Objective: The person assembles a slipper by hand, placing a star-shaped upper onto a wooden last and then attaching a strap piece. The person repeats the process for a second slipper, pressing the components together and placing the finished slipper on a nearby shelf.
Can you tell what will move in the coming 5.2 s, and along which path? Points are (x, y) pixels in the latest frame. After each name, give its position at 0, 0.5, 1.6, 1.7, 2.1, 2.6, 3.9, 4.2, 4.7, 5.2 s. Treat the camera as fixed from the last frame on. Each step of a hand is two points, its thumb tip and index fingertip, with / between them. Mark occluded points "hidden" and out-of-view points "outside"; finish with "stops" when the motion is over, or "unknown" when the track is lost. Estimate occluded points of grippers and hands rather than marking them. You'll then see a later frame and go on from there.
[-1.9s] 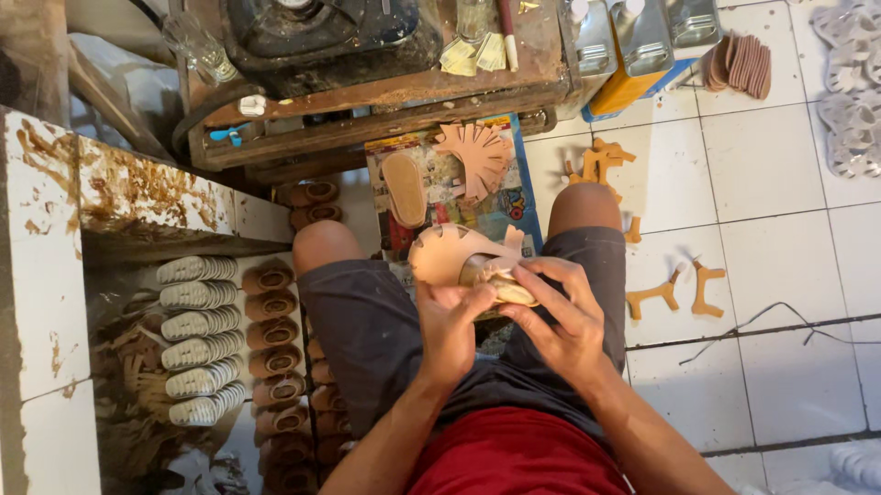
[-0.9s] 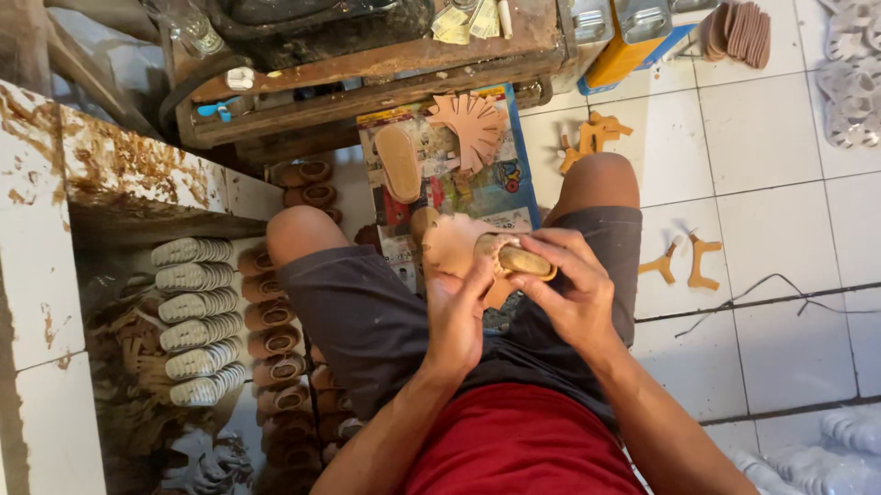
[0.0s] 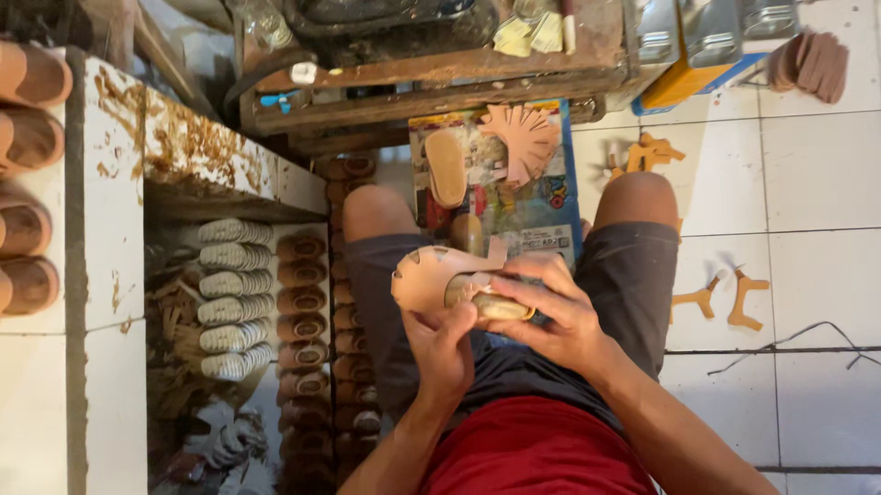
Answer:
tan slipper on a wooden last: (460, 286) (451, 247) (436, 220) (401, 240) (390, 250) (399, 254) (420, 277) (430, 279) (442, 279) (457, 246)
left hand: (468, 305)/(438, 268) (471, 281)/(430, 249) (418, 256)/(401, 246) (394, 257)/(379, 249) (382, 254)/(378, 247) (389, 254)/(383, 249) (410, 312)/(396, 301) (412, 310)/(397, 300) (420, 317)/(400, 305) (407, 293)/(446, 292)
right hand: (492, 326)/(497, 280) (492, 270)/(495, 234) (463, 255)/(467, 235) (433, 265)/(426, 235) (388, 248)/(384, 237) (400, 241)/(390, 231) (419, 291)/(407, 244) (413, 261)/(407, 251) (453, 262)/(423, 243) (431, 200)/(424, 208)

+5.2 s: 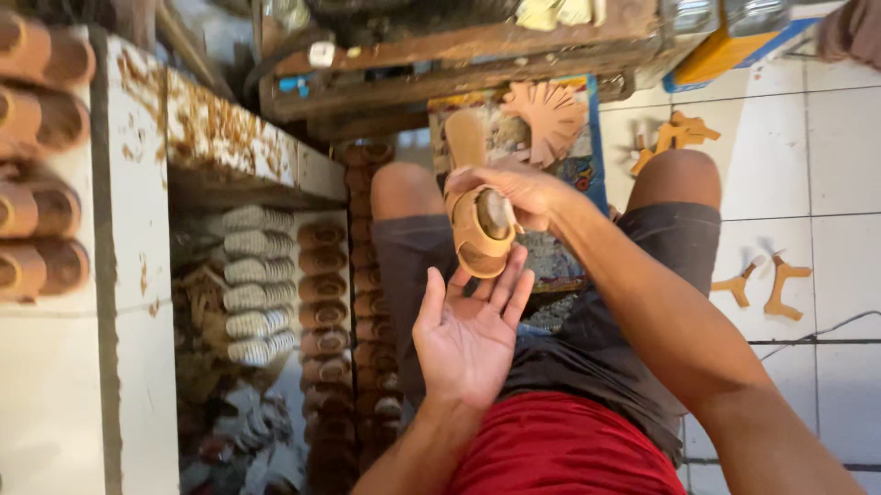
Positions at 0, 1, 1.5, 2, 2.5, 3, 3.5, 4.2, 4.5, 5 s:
tan slipper on a wooden last: (482, 227) (481, 253) (441, 249) (445, 248) (445, 259) (466, 225) (568, 187) (513, 210) (486, 222) (499, 234)
left hand: (431, 275)/(472, 274) (452, 275)/(487, 261) (433, 275)/(418, 261) (429, 282)/(416, 270) (437, 288)/(425, 274) (466, 262)/(435, 247) (541, 238)/(511, 171) (467, 188)/(484, 154) (441, 191)/(500, 183) (457, 200)/(521, 202)
right hand: (455, 178)/(447, 188) (462, 237)/(478, 203) (433, 239)/(415, 216) (429, 233)/(420, 225) (461, 262)/(436, 244) (495, 199)/(493, 155) (587, 228)/(563, 176) (576, 260)/(584, 198) (574, 252)/(569, 223) (540, 278)/(544, 246)

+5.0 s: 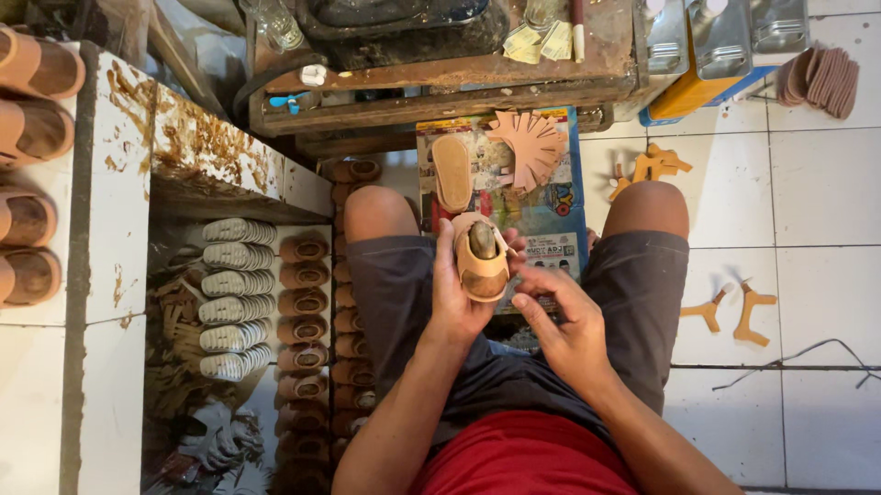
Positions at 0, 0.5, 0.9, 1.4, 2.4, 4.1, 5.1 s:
tan slipper on a wooden last: (479, 256) (499, 253) (512, 262) (517, 289) (539, 368) outside (26, 353)
wooden shoe last: hidden hidden hidden (470, 245) (470, 245) (470, 245) (513, 221)
left hand: (439, 222)/(502, 226) (475, 242)/(460, 206) (507, 250)/(499, 215) (516, 280)/(505, 245) (535, 345)/(544, 331) outside (444, 120)/(442, 109)
right hand: (517, 301)/(521, 269) (506, 306)/(550, 235) (559, 279)/(538, 248) (537, 289)/(529, 251) (560, 339)/(536, 314) (457, 279)/(464, 253) (511, 204)/(505, 191)

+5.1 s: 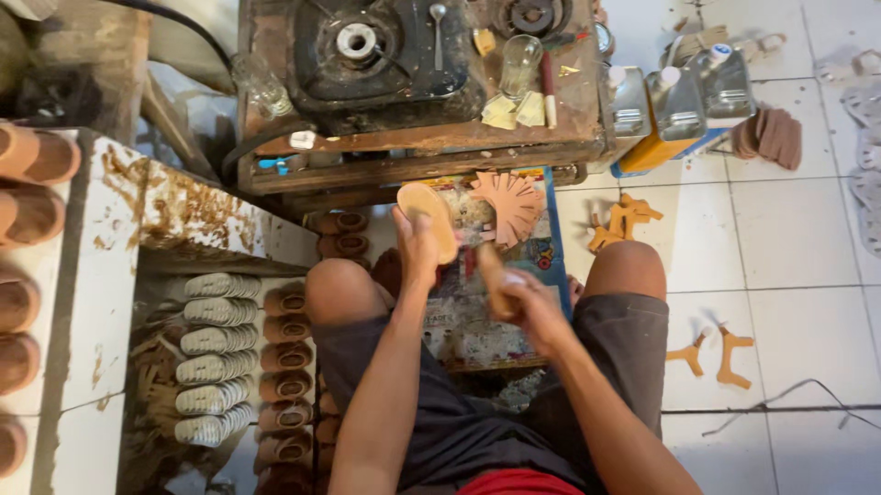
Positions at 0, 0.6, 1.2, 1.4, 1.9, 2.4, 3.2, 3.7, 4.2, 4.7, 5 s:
wooden shoe last: (497, 281) (482, 266) (513, 310) (482, 303) (481, 304) (511, 200) (503, 271) (550, 293) (489, 263) (519, 388) (525, 450)
tan oval insole: (427, 221) (472, 252) (503, 286) hidden hidden hidden hidden (537, 257) hidden hidden hidden
star-shaped tan leather upper: (509, 205) (509, 205) (509, 205) (509, 205) (504, 190) (539, 167) (572, 239) (633, 268) (578, 261) (495, 350) (506, 406)
left hand: (428, 193)/(426, 182) (514, 317)/(456, 263) (537, 388)/(479, 271) (497, 356)/(447, 271) (493, 305)/(460, 261) (545, 159)/(504, 137) (550, 366)/(483, 230) (594, 421)/(524, 252) (507, 320)/(461, 232) (537, 420)/(505, 304) outside/(514, 360)
right hand: (494, 270)/(488, 255) (502, 327)/(519, 276) (533, 359)/(554, 326) (512, 357)/(525, 319) (476, 200)/(504, 152) (536, 153)/(540, 137) (527, 332)/(564, 290) (566, 350)/(611, 324) (573, 329)/(596, 286) (536, 374)/(540, 348) (533, 411)/(528, 362)

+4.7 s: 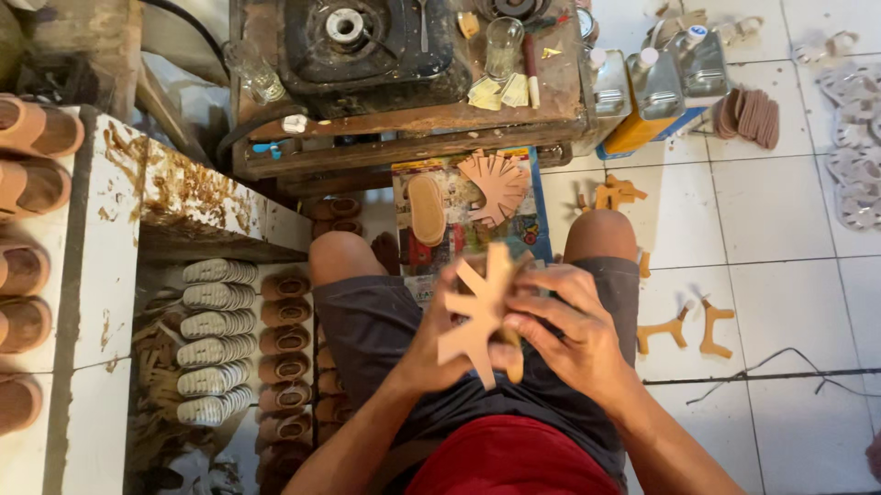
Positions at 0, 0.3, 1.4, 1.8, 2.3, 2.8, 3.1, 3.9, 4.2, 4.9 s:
wooden shoe last: (504, 344) (510, 396) (503, 466) (506, 470) (507, 470) (505, 475) (506, 476) (505, 475) (499, 489) (494, 494)
star-shaped tan leather upper: (482, 313) (495, 354) (480, 412) (485, 412) (494, 406) (493, 407) (495, 408) (491, 407) (487, 419) (498, 421)
left hand: (517, 362)/(487, 259) (516, 426)/(497, 313) outside/(492, 393) outside/(495, 394) (493, 438)/(490, 401) (495, 443)/(490, 399) (498, 442)/(491, 398) (497, 446)/(489, 404) (482, 463)/(468, 416) (464, 468)/(450, 423)
right hand: (516, 321)/(518, 296) (515, 359)/(511, 319) (503, 441)/(482, 403) (509, 446)/(497, 418) (514, 443)/(498, 413) (513, 444)/(504, 418) (516, 443)/(504, 419) (512, 449)/(493, 396) (516, 457)/(499, 425) (523, 444)/(516, 454)

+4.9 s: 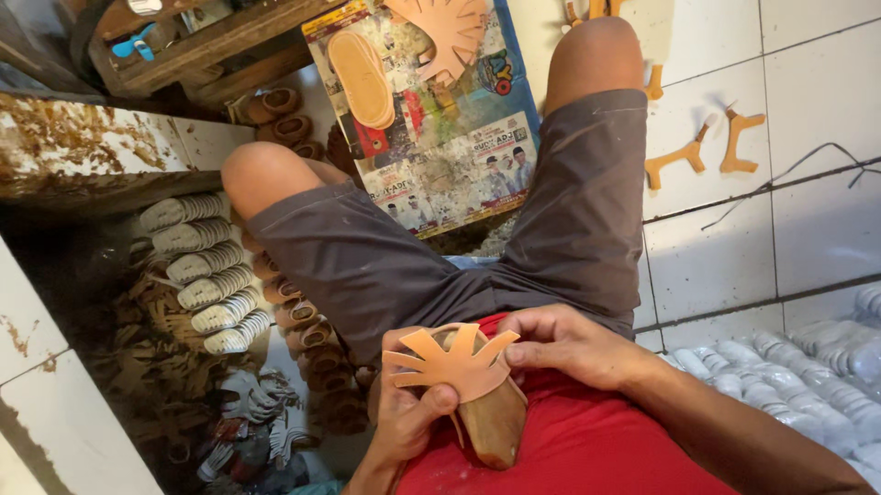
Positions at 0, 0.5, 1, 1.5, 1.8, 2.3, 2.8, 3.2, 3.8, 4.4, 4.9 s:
wooden shoe last: (485, 407) (481, 412) (478, 424) (484, 440) (495, 411) (506, 406) (527, 390) (483, 346) (535, 387) (540, 413) (499, 412)
tan oval insole: hidden hidden (447, 356) (451, 376) (465, 363) (488, 342) (510, 323) (514, 322) (520, 320) (528, 359) hidden
star-shaped tan leather upper: (458, 364) (451, 371) (444, 387) (459, 413) (483, 360) (515, 359) (532, 343) (472, 287) (538, 351) (540, 397) (490, 363)
left hand: (447, 392)/(430, 340) (439, 396)/(423, 344) (434, 418)/(415, 355) (449, 446)/(425, 367) (479, 390)/(464, 328) (497, 389)/(479, 327) (470, 344)/(484, 344) (434, 303)/(456, 288) (483, 349)/(494, 352) (487, 398)/(544, 271) (486, 364)/(477, 325)
right hand: (509, 352)/(504, 360) (500, 355)/(498, 364) (490, 368)/(484, 371) (486, 392)/(452, 349) (520, 382)/(490, 285) (528, 373)/(505, 324) (557, 350)/(532, 300) (488, 307)/(476, 265) (573, 342)/(532, 300) (583, 392)/(541, 320) (508, 352)/(484, 299)

